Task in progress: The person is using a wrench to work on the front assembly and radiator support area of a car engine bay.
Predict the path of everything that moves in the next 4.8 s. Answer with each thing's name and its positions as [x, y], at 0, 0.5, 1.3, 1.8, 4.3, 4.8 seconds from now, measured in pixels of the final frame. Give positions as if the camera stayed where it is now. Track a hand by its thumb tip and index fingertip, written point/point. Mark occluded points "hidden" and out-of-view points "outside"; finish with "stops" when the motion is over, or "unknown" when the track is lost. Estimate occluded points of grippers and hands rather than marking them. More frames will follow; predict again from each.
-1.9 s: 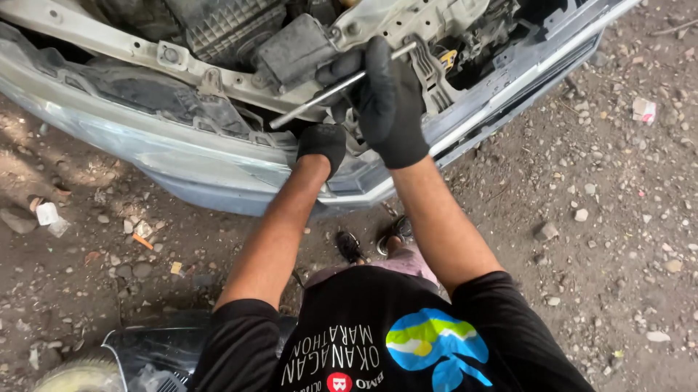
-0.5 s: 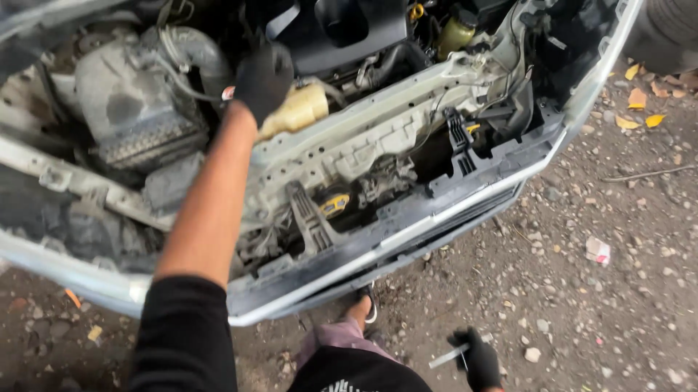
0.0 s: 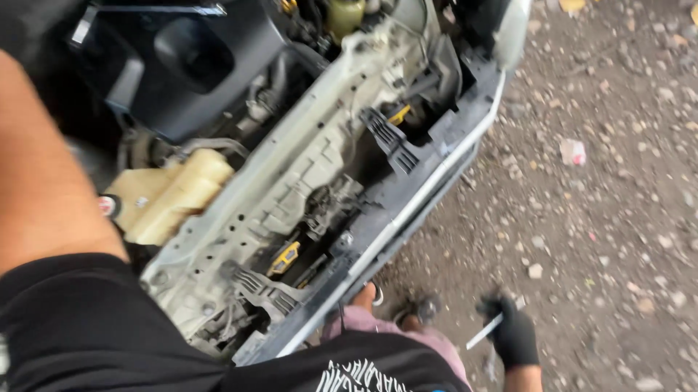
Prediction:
metal T-handle socket wrench: [493, 324] [566, 219] [618, 106] [606, 155] hidden hidden
gray and silver front grille: [384, 223] [384, 223] [412, 307] [447, 277] outside outside
right hand: [505, 299]/[485, 302] [581, 158]/[530, 179] [624, 58]/[590, 88] [564, 179]/[545, 169] unknown

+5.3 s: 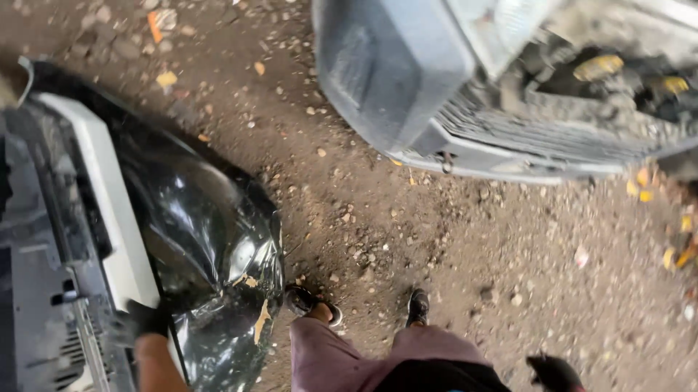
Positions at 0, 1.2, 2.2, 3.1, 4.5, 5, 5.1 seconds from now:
metal T-handle socket wrench: hidden outside [554, 148] [558, 151] [577, 150] [564, 157] [553, 160]
gray and silver front grille: [93, 278] outside stops
left hand: [165, 294]/[120, 296] [563, 250]/[550, 245] [509, 161]/[503, 161] [541, 177]/[521, 167] [539, 152]/[550, 142] [517, 180]/[519, 167] [517, 179]/[523, 162]
right hand: [520, 360]/[520, 364] outside [656, 81]/[606, 84] [576, 134]/[571, 136] [609, 194]/[607, 185] [626, 156]/[612, 139] [605, 179]/[600, 160]

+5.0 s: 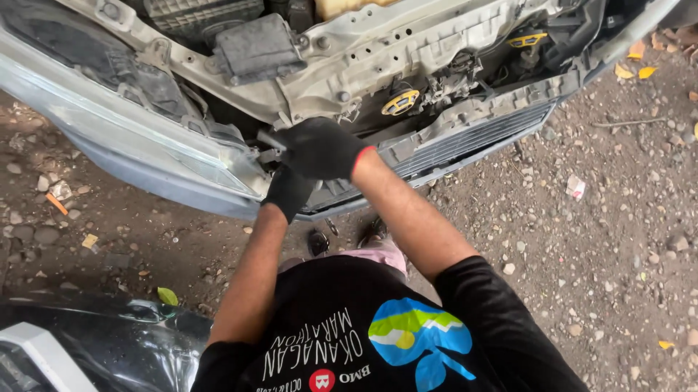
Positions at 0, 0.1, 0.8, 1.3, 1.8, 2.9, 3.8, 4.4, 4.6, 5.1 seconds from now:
metal T-handle socket wrench: [300, 152] [288, 161] [296, 162] [276, 161] [293, 152] [296, 145] [287, 154] [287, 147] [287, 145] [291, 158]
left hand: [309, 174]/[308, 162] [306, 175]/[304, 157] [306, 169]/[298, 158] [296, 161]/[303, 157] [310, 160]/[309, 155] [302, 156]/[308, 149] [294, 165]/[298, 158] [311, 156]/[313, 149] [302, 153]/[307, 151] [302, 162]/[308, 150]
right hand: [279, 157]/[271, 144] [275, 182]/[265, 167] [292, 132]/[272, 132] [278, 206]/[270, 198] [288, 124]/[300, 123] [316, 178]/[297, 168] [294, 185]/[284, 178] [263, 192]/[280, 169] [297, 160]/[322, 150] [282, 160]/[302, 146]

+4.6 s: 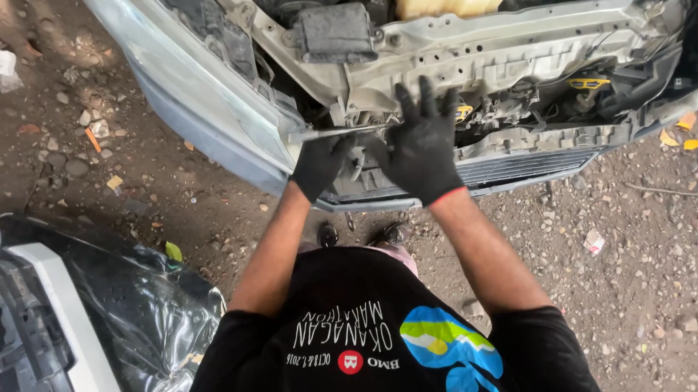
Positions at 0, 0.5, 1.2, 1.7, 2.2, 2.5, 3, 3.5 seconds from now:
metal T-handle socket wrench: [340, 133] [341, 146] [350, 141] [367, 159] [360, 155] [361, 161] [470, 180] [616, 168]
left hand: [353, 143]/[357, 142] [351, 151]/[358, 142] [345, 153]/[351, 150] [345, 166]/[337, 154] [337, 162]/[336, 156] [342, 158]/[336, 160] [338, 215]/[330, 200] [402, 175]/[406, 179]
right hand: [354, 147]/[377, 143] [341, 144]/[361, 135] [337, 154]/[354, 128] [345, 145]/[359, 154] [343, 151]/[355, 153] [344, 163]/[353, 167] [416, 179]/[412, 195] [573, 143]/[568, 158]

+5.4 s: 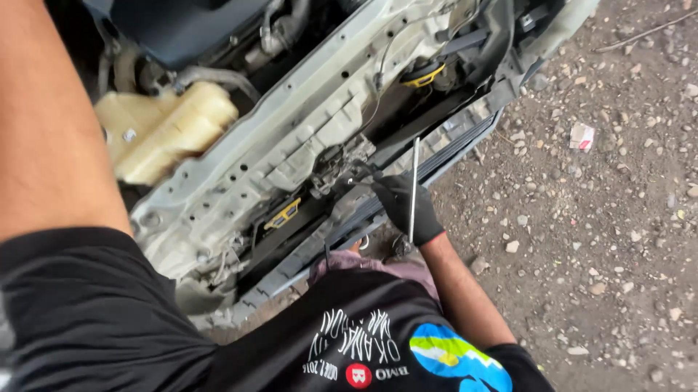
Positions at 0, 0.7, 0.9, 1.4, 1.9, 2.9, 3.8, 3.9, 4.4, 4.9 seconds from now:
metal T-handle socket wrench: [414, 191] [408, 185] [388, 181] [382, 200] [371, 242] [395, 205] [387, 196] [376, 188] [359, 192] [355, 179]
left hand: [287, 1]/[280, 2] [356, 202]/[343, 184] [352, 188]/[345, 179] [360, 190]/[359, 189] [379, 203]/[366, 188] [381, 191]/[387, 175] [386, 221]/[373, 215] [378, 221]/[368, 219] [366, 197]/[347, 189] [350, 175]/[347, 168]
right hand: [377, 187]/[378, 182] [379, 197]/[380, 194] [374, 204]/[373, 201] [410, 241]/[403, 210] [386, 268]/[366, 267] [382, 267]/[403, 203] [375, 190]/[363, 154] [377, 184]/[370, 161] [349, 241]/[340, 254] [397, 235]/[392, 221]

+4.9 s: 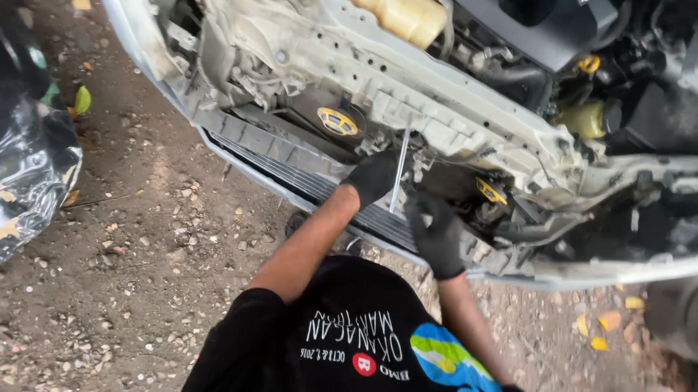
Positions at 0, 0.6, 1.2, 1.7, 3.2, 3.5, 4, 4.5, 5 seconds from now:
metal T-handle socket wrench: [400, 170] [400, 172] [393, 190] [410, 205] [401, 162] [421, 173] [432, 194] [435, 198] [371, 135]
left hand: [404, 163]/[405, 160] [403, 175]/[398, 168] [311, 224]/[316, 217] [275, 275]/[276, 273] [397, 171]/[391, 171] [409, 176]/[406, 173] [407, 198]/[412, 191] [395, 198]/[400, 188] [382, 163]/[377, 162]
right hand: [407, 207]/[412, 199] [385, 176]/[389, 163] [365, 193]/[382, 202] [365, 202]/[363, 194] [363, 205]/[368, 212] [382, 207]/[386, 212] [378, 207]/[376, 203] [382, 197]/[388, 193] [361, 224]/[370, 222]

